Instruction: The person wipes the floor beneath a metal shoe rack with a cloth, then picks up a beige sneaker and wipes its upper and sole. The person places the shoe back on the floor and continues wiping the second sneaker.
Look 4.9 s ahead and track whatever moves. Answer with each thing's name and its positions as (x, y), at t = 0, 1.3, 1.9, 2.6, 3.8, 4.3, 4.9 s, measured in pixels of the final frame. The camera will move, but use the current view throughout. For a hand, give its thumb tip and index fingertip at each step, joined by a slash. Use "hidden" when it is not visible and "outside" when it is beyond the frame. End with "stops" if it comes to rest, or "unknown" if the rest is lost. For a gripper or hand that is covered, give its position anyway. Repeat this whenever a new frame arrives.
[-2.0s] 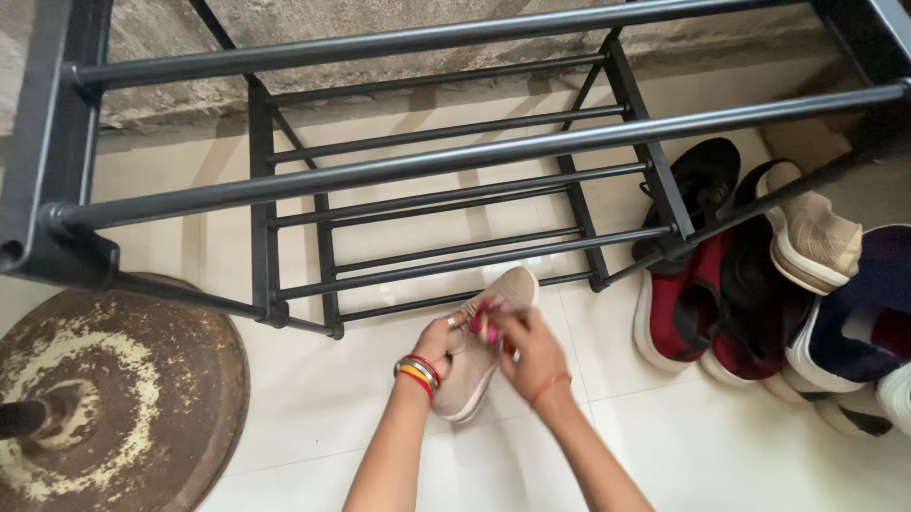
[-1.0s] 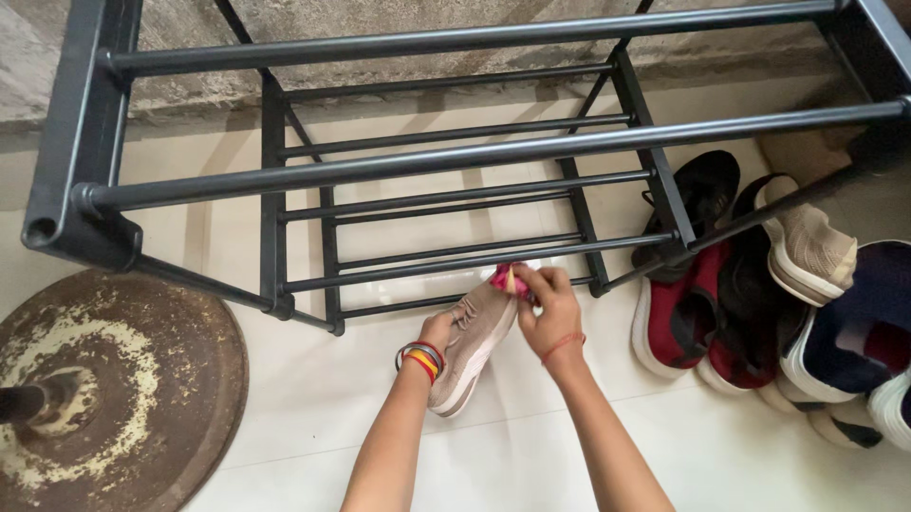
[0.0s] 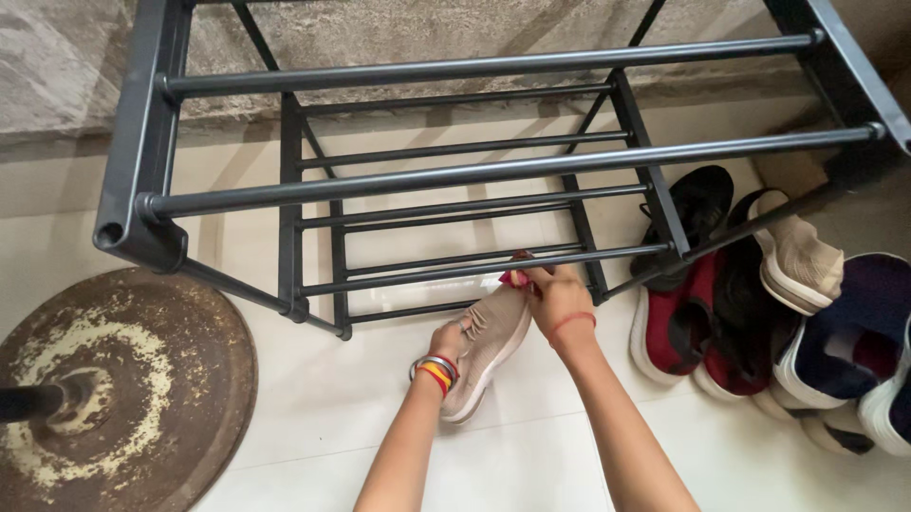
beige knit sneaker: (485, 346) (512, 323) (495, 306) (473, 288) (466, 287) (443, 331) (441, 333)
pink patterned cloth: (520, 274) (554, 297) (528, 330) (534, 342) (530, 360) (553, 348) (544, 346)
left hand: (466, 316)/(472, 317) (477, 321)/(510, 301) (459, 315)/(486, 291) (449, 310)/(464, 283) (443, 309)/(454, 282) (419, 346)/(430, 328) (422, 345)/(430, 331)
right hand: (532, 289)/(520, 268) (565, 314)/(563, 280) (535, 344)/(534, 311) (534, 356)/(539, 326) (540, 360)/(529, 356) (556, 364)/(564, 337) (555, 366)/(554, 336)

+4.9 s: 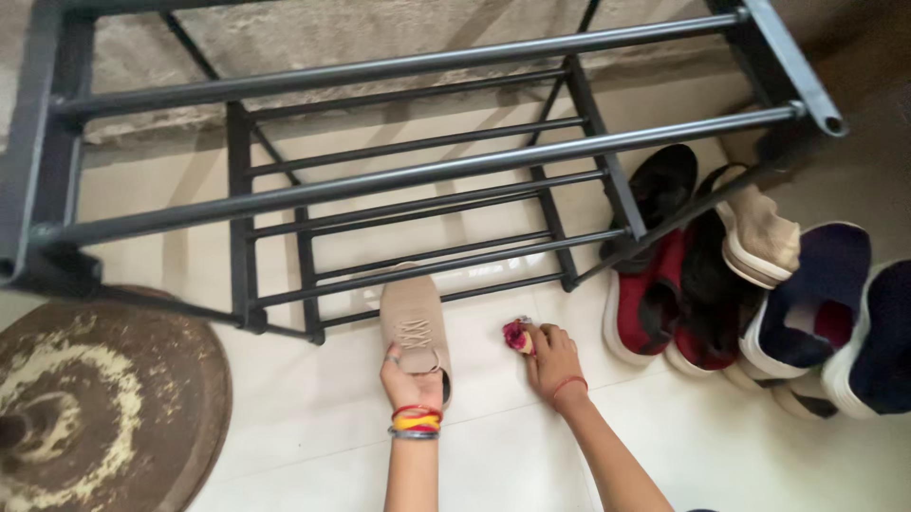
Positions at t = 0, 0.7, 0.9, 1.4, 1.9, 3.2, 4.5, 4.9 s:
beige knit sneaker: (757, 232) (757, 232) (757, 232) (765, 215) (779, 255) (514, 322) stops
pink patterned cloth: (518, 336) (549, 323) (557, 323) stops
left hand: (395, 343)/(403, 329) (722, 327)/(692, 264) (808, 282)/(833, 207) (770, 259)/(773, 235) (740, 318)/(751, 304) (516, 409)/(505, 369) (490, 329)/(493, 321) (482, 309)/(502, 297)
right hand: (530, 354)/(528, 325) (560, 351)/(562, 317) (565, 350)/(572, 315) stops

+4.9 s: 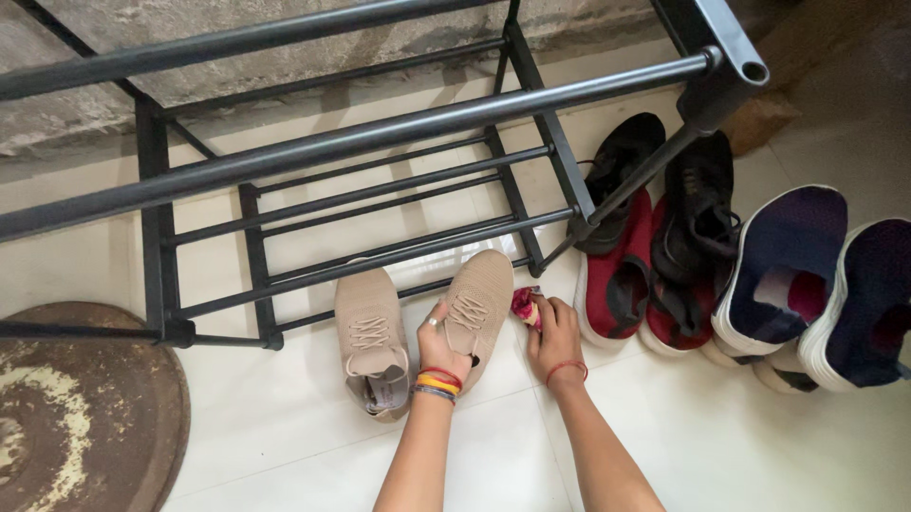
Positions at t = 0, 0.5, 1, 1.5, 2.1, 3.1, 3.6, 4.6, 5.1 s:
left hand: (444, 301)/(466, 287) (438, 302)/(451, 292) (445, 320)/(454, 311) (471, 353)/(467, 354) (472, 315)/(464, 327) (480, 343)/(472, 348) (455, 290)/(457, 287) (454, 327)/(450, 324) (462, 313)/(465, 311)

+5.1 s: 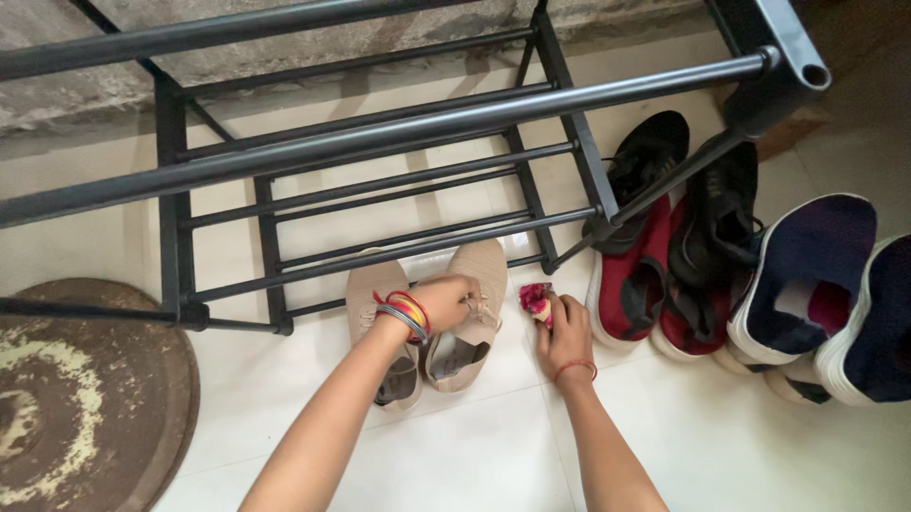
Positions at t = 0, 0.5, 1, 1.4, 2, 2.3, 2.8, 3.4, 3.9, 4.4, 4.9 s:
left hand: (475, 305)/(477, 303) (455, 300)/(456, 298) (472, 302)/(488, 297) (467, 310)/(512, 289) (468, 286)/(489, 285) (474, 295)/(478, 296) (477, 299)/(480, 289) (437, 316)/(473, 301) (448, 306)/(476, 270) (454, 367)/(448, 346) (447, 340)/(450, 323)

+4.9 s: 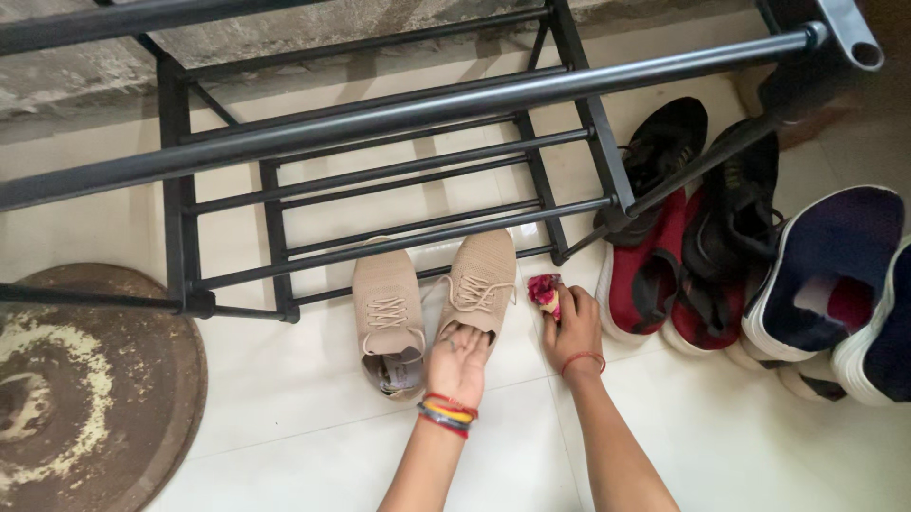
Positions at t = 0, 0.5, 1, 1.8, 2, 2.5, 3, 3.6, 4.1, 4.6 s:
beige knit sneaker: (478, 297) (480, 294) (489, 293) (487, 309) (500, 307) (503, 318) (508, 315) (506, 316) (504, 312) hidden
left hand: (455, 331)/(459, 314) (471, 288)/(476, 269) (495, 299)/(491, 284) (502, 337)/(501, 345) (504, 343)/(501, 348) (518, 353)/(520, 354) (519, 351)/(517, 348) (531, 320)/(528, 285) (525, 313)/(517, 282) unknown

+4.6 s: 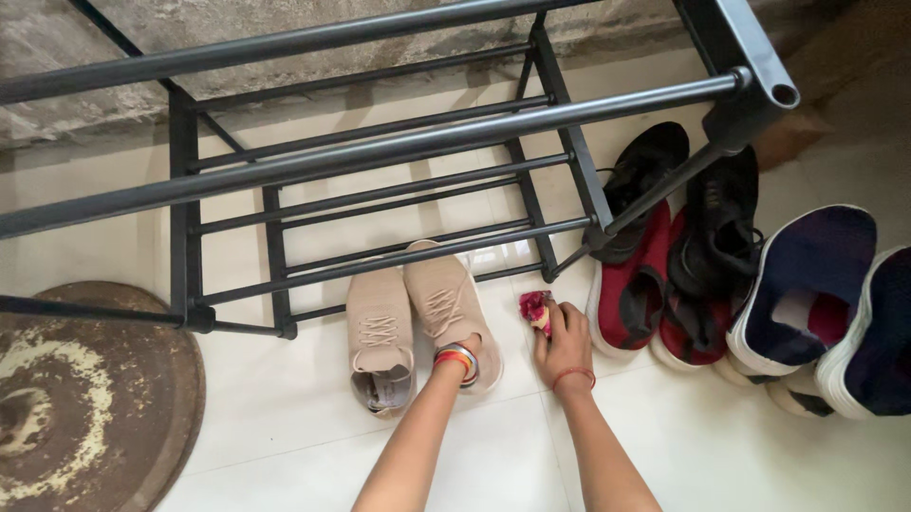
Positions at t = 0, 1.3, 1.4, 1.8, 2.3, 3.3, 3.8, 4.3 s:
beige knit sneaker: hidden (495, 293) (494, 293) (490, 298) (476, 327) stops
pink patterned cloth: (537, 310) (540, 312) (540, 311) (539, 310) (536, 312) (473, 275) (493, 314) (502, 296)
right hand: (540, 333)/(548, 300) (541, 332)/(550, 300) (543, 333)/(549, 300) (541, 333)/(550, 299) (540, 334)/(548, 301) (479, 288)/(465, 270) (494, 342)/(475, 321) (510, 318)/(493, 289)

